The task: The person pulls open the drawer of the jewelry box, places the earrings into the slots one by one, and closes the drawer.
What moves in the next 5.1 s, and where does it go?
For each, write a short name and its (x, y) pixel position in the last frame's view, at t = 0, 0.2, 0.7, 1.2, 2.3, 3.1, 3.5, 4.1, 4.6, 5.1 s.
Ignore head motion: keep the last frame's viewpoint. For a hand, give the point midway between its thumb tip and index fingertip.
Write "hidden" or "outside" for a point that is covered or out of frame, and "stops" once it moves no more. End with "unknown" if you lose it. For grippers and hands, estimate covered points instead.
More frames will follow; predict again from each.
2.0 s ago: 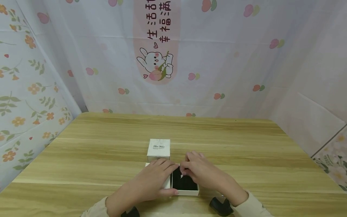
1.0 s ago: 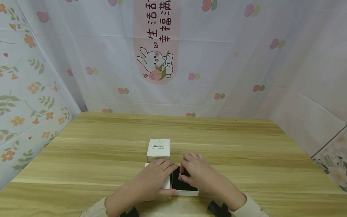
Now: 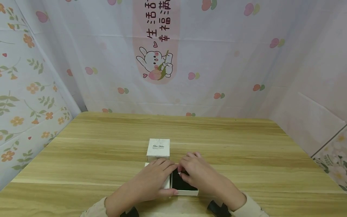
right hand: (182, 175) (182, 176) (182, 176) (185, 175) (186, 173) (209, 174) (225, 193) (224, 198) (223, 198) (220, 191)

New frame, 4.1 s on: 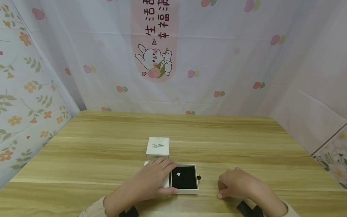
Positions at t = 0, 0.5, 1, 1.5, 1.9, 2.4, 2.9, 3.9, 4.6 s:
small silver earring: hidden hidden hidden hidden (216, 179) (213, 178) (210, 177) (191, 175) (189, 175)
right hand: (224, 197) (223, 196) (220, 190) (220, 185) (217, 182) (215, 181) (211, 178) (194, 175) (193, 175)

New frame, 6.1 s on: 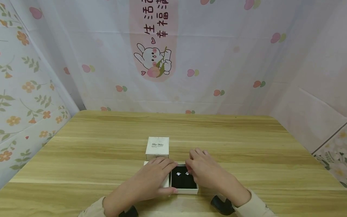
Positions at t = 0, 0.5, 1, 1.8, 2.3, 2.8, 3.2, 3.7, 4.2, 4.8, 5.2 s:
left hand: (180, 177) (180, 177) (180, 177) (180, 177) (180, 177) (180, 177) (178, 177) (172, 175) (168, 176) stops
right hand: (193, 173) (192, 172) (193, 173) (192, 182) (194, 185) (191, 180) stops

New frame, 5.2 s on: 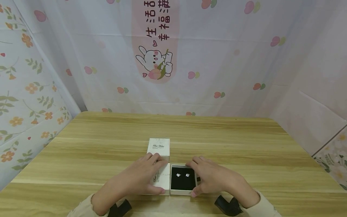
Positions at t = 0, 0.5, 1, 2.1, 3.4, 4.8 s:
white jewelry box with sliding drawer: (170, 179) (169, 179) (168, 179) (166, 179) (163, 179) (163, 180)
right hand: (190, 180) (189, 180) (186, 179) (181, 179) (173, 178) (182, 181)

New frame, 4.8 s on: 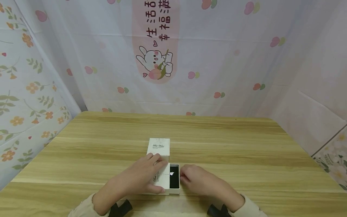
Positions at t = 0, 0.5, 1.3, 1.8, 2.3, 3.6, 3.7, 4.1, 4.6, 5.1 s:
left hand: (168, 179) (167, 179) (168, 179) (168, 179) (168, 180) (167, 181) (167, 181) (169, 180) (169, 179) (165, 188)
right hand: (182, 181) (183, 181) (181, 182) (178, 181) (174, 181) (170, 175) (170, 175) (170, 175) (175, 181) (178, 183)

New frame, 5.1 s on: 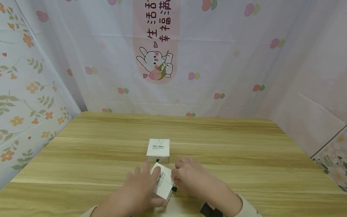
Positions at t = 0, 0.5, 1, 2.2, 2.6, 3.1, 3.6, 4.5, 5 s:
white jewelry box with sliding drawer: (160, 183) (161, 183) (167, 182) (177, 181) (180, 179) (182, 177) (183, 173) (184, 164) (185, 158)
left hand: (165, 189) (166, 190) (170, 187) (174, 184) (176, 181) (178, 179) (180, 175) (181, 166) (181, 160)
right hand: (178, 184) (178, 183) (178, 182) (186, 187) (188, 187) (189, 185) (191, 180) (192, 170) (191, 162)

